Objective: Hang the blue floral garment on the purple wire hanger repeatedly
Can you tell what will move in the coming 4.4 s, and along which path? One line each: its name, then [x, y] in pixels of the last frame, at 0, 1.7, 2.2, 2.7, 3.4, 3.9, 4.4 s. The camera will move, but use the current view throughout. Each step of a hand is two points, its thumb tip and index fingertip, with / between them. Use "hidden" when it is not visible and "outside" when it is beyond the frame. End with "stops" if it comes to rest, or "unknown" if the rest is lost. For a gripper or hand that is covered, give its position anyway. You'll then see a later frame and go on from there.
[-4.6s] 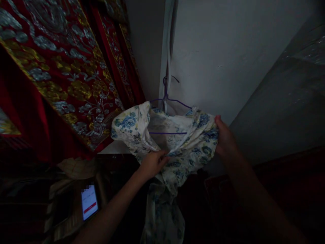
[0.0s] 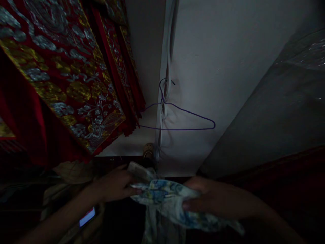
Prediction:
blue floral garment: [165, 202] [168, 162] [167, 160] [166, 158] [147, 198] [161, 171] [160, 171]
purple wire hanger: [168, 112] [168, 112] [168, 112] [168, 112] [132, 133] [181, 113] [169, 112]
right hand: [185, 209]/[188, 212] [205, 124]/[202, 125] unknown

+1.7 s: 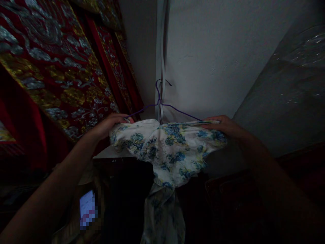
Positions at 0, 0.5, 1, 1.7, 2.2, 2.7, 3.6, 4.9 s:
blue floral garment: [165, 163] [164, 160] [163, 158] [142, 197] [158, 171] [157, 171] [153, 171] [170, 170]
purple wire hanger: [161, 108] [161, 108] [161, 108] [127, 135] [175, 114] [162, 114] stops

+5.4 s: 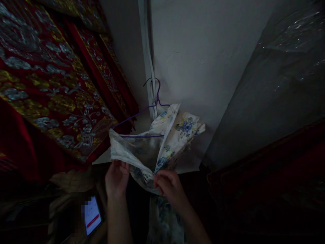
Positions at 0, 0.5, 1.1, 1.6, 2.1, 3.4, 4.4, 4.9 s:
blue floral garment: [162, 163] [159, 187] [155, 200] [159, 188] [156, 181] [167, 179] [168, 162] [172, 156]
purple wire hanger: [155, 114] [155, 114] [155, 114] [155, 114] [155, 114] [155, 114] [155, 114] [168, 92]
left hand: [116, 160]/[120, 157] [131, 168]/[135, 169] [123, 159]/[136, 150] [133, 189]/[132, 187] [130, 183]/[128, 181] [134, 122]/[139, 121] [129, 118]/[129, 124] [119, 117]/[119, 114]
right hand: [154, 176]/[155, 188] [163, 165]/[160, 170] [155, 167]/[149, 176] [165, 156]/[159, 162] [174, 137]/[165, 135] [182, 147]/[172, 144] unknown

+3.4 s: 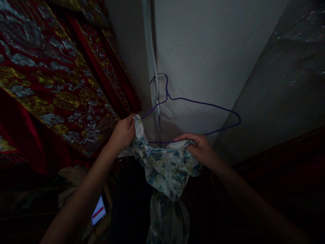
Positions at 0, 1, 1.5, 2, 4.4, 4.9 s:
blue floral garment: [169, 176] [171, 160] [175, 155] [151, 201] [157, 159] [160, 159]
purple wire hanger: [174, 114] [174, 114] [172, 88] [140, 152] [156, 108] [156, 108]
left hand: [136, 119]/[142, 119] [131, 116]/[132, 121] [121, 114]/[122, 111] [151, 172]/[157, 163] unknown

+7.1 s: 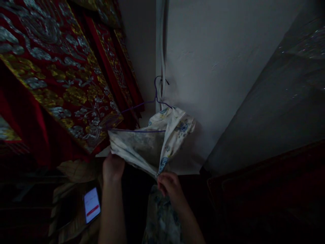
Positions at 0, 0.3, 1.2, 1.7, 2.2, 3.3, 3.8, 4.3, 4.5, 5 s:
blue floral garment: [157, 166] [159, 177] [171, 191] [164, 182] [164, 178] [166, 166] [166, 162] [164, 161] [163, 161] [141, 200]
purple wire hanger: [152, 110] [152, 110] [152, 110] [152, 110] [152, 110] [152, 110] [152, 110] [152, 110] [152, 110] [122, 133]
left hand: [111, 143]/[112, 143] [131, 162]/[133, 163] [164, 178]/[161, 185] [155, 186]/[156, 189] [152, 173]/[159, 166] [129, 121]/[137, 115] [126, 114]/[129, 111] [130, 114]/[131, 117] [128, 112]/[131, 118] [132, 113]/[142, 123]
right hand: [159, 176]/[159, 188] [162, 172]/[161, 181] [178, 171]/[182, 176] [151, 140]/[145, 133] [168, 138]/[161, 128] [198, 126]/[200, 113] unknown

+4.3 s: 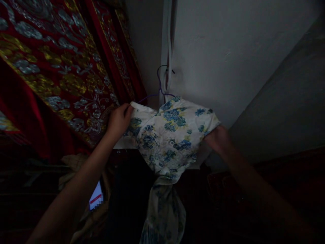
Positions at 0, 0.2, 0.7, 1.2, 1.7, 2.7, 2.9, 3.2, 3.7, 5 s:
blue floral garment: [167, 156] [166, 156] [142, 194] [161, 170] [160, 168] [163, 159] [166, 158] [169, 161] [163, 163] [170, 192]
purple wire hanger: [161, 95] [161, 95] [124, 125] [177, 107] [167, 105] [175, 100] stops
left hand: [132, 107]/[133, 110] [130, 104]/[133, 111] [134, 105]/[145, 116] unknown
right hand: [213, 111]/[197, 114] [237, 99]/[207, 101] [163, 161]/[156, 134] [194, 137]/[196, 118] [189, 146]/[193, 126] [171, 152]/[171, 161] [181, 109]/[180, 118] [177, 117]/[174, 125] [165, 154]/[168, 162] [178, 187]/[176, 180]

